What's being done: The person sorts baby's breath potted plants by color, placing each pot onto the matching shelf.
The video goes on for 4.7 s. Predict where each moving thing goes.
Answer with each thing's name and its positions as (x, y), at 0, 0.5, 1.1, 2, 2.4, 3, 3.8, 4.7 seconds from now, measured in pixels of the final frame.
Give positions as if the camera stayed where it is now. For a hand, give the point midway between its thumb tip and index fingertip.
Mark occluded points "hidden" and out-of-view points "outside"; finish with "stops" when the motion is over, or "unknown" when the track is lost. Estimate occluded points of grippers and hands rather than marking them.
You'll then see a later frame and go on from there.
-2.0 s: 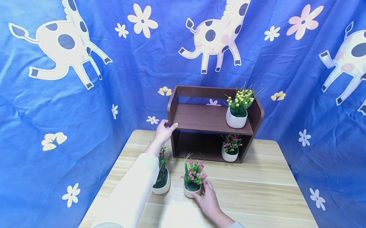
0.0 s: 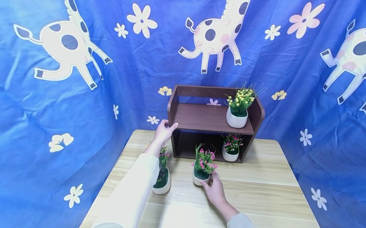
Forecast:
pink-flowered plant in white pot: (203, 169) (208, 161) (211, 158) (210, 154) (210, 152) (210, 150) stops
right hand: (195, 177) (201, 168) (205, 164) (204, 159) (203, 156) (204, 155) stops

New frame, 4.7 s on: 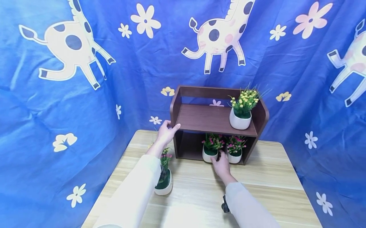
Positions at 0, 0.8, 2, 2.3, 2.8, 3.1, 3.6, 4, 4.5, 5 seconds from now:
left hand: (167, 124) (166, 125) (175, 161) (176, 177) (171, 198) (160, 210) (149, 200) (149, 189) (152, 184) (151, 185)
right hand: (207, 154) (215, 159) (251, 143) (255, 132) (250, 127) (248, 128) stops

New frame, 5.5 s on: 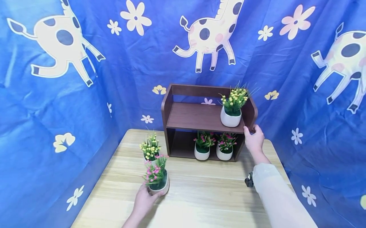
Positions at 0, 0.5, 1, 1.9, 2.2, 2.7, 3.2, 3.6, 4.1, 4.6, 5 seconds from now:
pink-flowered plant in white pot: (157, 177) (165, 175) (174, 170) (178, 157) (178, 155) (180, 151) (182, 148) (182, 146) (182, 145) stops
left hand: (148, 187) (155, 185) (163, 179) (167, 165) (168, 163) (168, 158) (169, 155) (170, 153) (171, 151) stops

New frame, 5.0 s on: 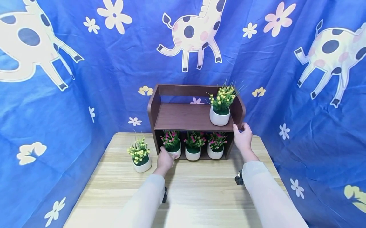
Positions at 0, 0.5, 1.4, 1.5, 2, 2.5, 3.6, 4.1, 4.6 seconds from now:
left hand: (160, 151) (160, 152) (160, 159) (159, 162) (148, 170) (140, 178) (125, 169) (126, 166) (128, 162)

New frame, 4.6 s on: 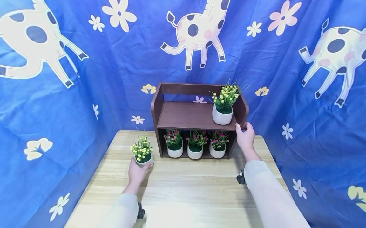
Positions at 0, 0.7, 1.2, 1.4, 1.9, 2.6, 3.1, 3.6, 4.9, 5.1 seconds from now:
yellow-flowered plant in white pot: (143, 153) (143, 153) (143, 156) (143, 157) (147, 160) (155, 162) (163, 161) (170, 155) (182, 123) (182, 120)
left hand: (131, 160) (131, 159) (131, 161) (131, 163) (134, 164) (143, 168) (150, 166) (156, 161) (169, 127) (169, 124)

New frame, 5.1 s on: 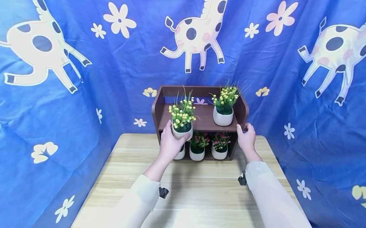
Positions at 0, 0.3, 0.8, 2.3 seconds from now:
yellow-flowered plant in white pot: (182, 122) (183, 117) (184, 111) (183, 106)
left hand: (170, 127) (171, 123) (172, 117) (171, 113)

